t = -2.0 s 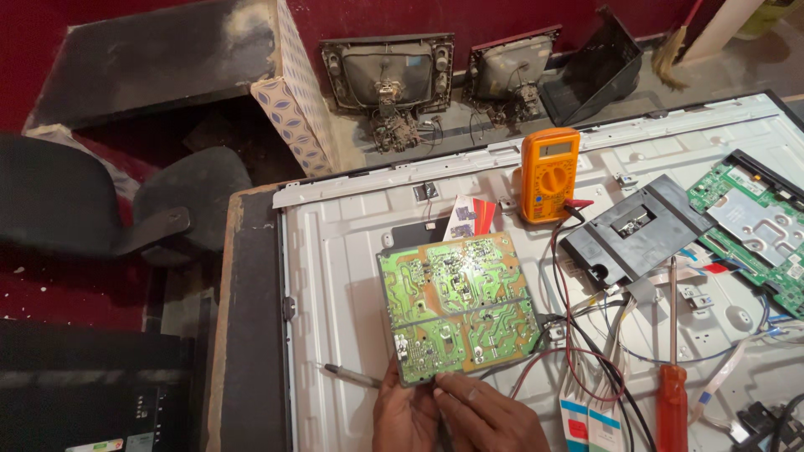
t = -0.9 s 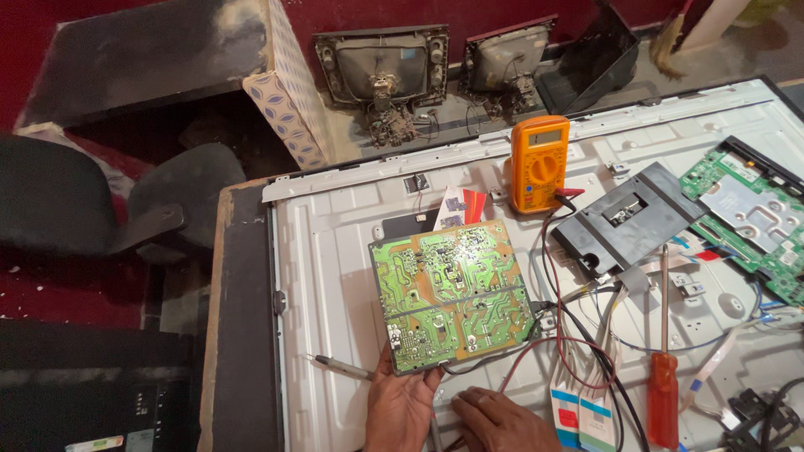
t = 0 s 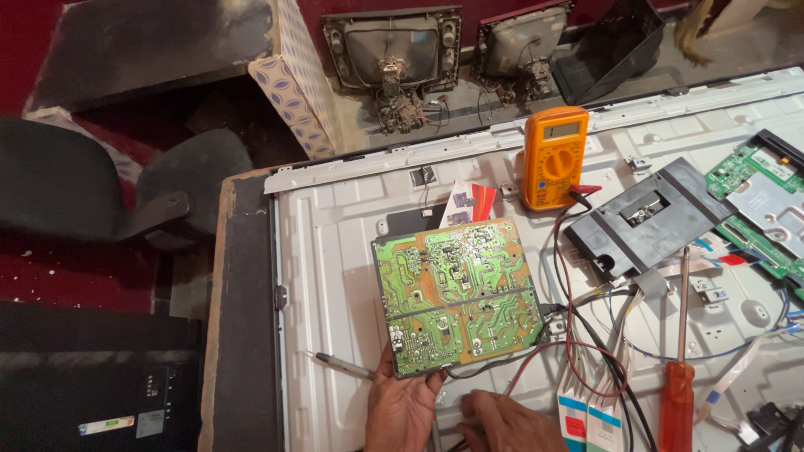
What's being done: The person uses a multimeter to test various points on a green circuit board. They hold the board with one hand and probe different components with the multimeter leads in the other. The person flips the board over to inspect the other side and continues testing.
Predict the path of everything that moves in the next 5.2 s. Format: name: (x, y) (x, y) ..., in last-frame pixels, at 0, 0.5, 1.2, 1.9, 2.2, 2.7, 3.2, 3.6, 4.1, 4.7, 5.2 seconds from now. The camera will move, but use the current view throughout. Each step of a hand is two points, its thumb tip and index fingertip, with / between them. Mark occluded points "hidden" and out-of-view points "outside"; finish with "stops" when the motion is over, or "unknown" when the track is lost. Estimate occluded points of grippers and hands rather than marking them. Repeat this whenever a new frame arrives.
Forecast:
left hand: (417, 363)/(409, 330) (415, 362)/(410, 328) (416, 361)/(410, 328) (414, 356)/(412, 328) (414, 355)/(411, 326) (414, 355)/(413, 327) (413, 355)/(415, 330) (409, 352)/(425, 332) stops
right hand: (466, 430)/(471, 403) (465, 400)/(468, 325) (467, 402)/(463, 325) (468, 401)/(465, 324) (469, 403)/(470, 353) (471, 412)/(474, 373) (467, 432)/(467, 403) stops

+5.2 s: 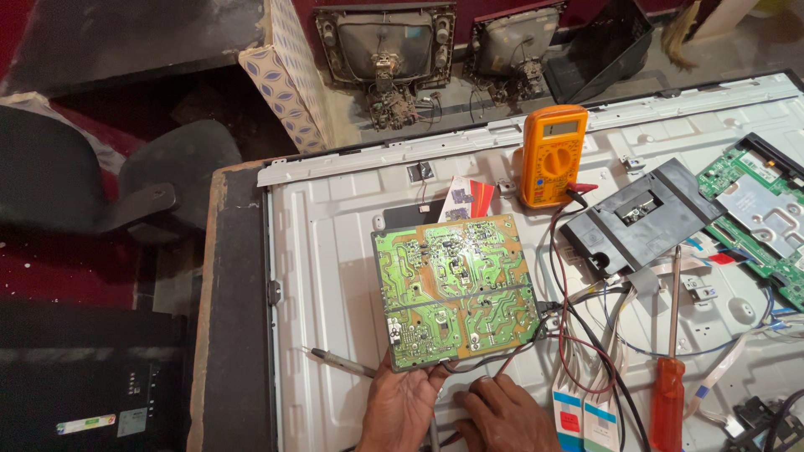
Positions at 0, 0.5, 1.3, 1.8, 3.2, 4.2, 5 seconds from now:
grey multimeter probe with black tip: (340, 362) (340, 362) (340, 362) (340, 362) (340, 362) (340, 362) (355, 374)
left hand: (404, 349)/(418, 327) (405, 347)/(419, 326) (406, 347)/(418, 327) (377, 345)/(417, 324) (379, 343)/(418, 326) (379, 343)/(418, 327) (338, 400)/(372, 368)
right hand: (464, 430)/(461, 396) (465, 428)/(462, 397) (465, 428)/(463, 400) (466, 429)/(466, 402) (467, 427)/(463, 395) (468, 427)/(463, 394) (448, 444)/(430, 416)

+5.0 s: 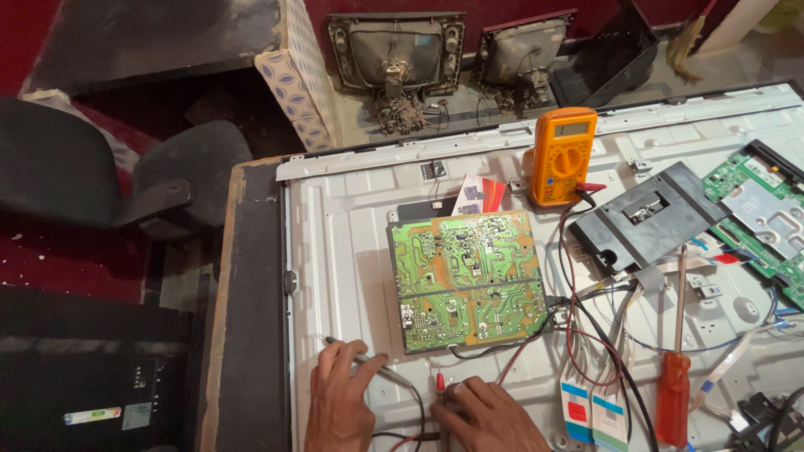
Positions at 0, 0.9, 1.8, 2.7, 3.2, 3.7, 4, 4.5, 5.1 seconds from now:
grey multimeter probe with black tip: (367, 362) (396, 342) (411, 331) (412, 339) (415, 335) (409, 335) (409, 339) stops
grey multimeter probe with red tip: (443, 412) (509, 371) (505, 367) (501, 371) (498, 372) (514, 353) stops
left hand: (349, 388)/(382, 358) (424, 335)/(419, 317) (436, 328)/(434, 312) (437, 331)/(436, 316) (437, 327)/(436, 315) (435, 330)/(435, 315) (439, 332)/(438, 318) stops
right hand: (455, 434)/(438, 406) (484, 347)/(483, 322) (477, 348)/(479, 321) (476, 351)/(475, 327) (475, 354)/(473, 326) (488, 340)/(487, 316) (486, 339)/(484, 317) (486, 337)/(480, 314) (485, 342)/(475, 313)

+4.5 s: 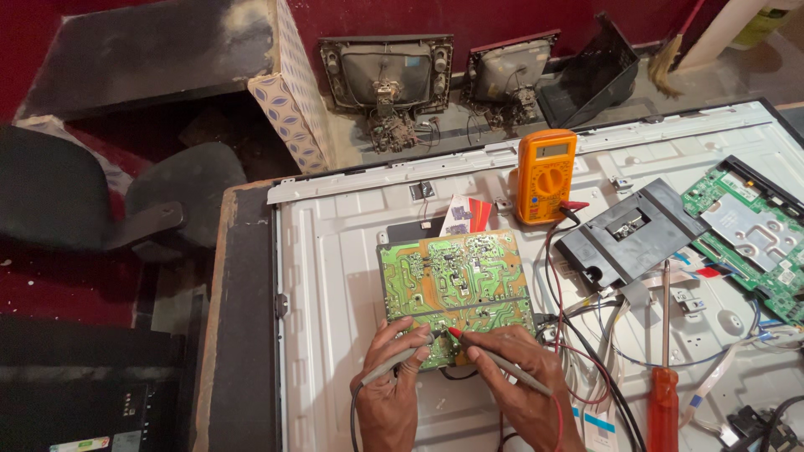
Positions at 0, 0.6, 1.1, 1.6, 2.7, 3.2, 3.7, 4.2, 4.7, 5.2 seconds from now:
grey multimeter probe with black tip: (396, 359) (399, 361) (398, 359) (392, 353) (392, 347) stops
grey multimeter probe with red tip: (501, 363) (501, 364) (501, 363) (500, 374) (500, 366) (502, 361) (503, 358) (503, 369) (496, 372) (490, 381)

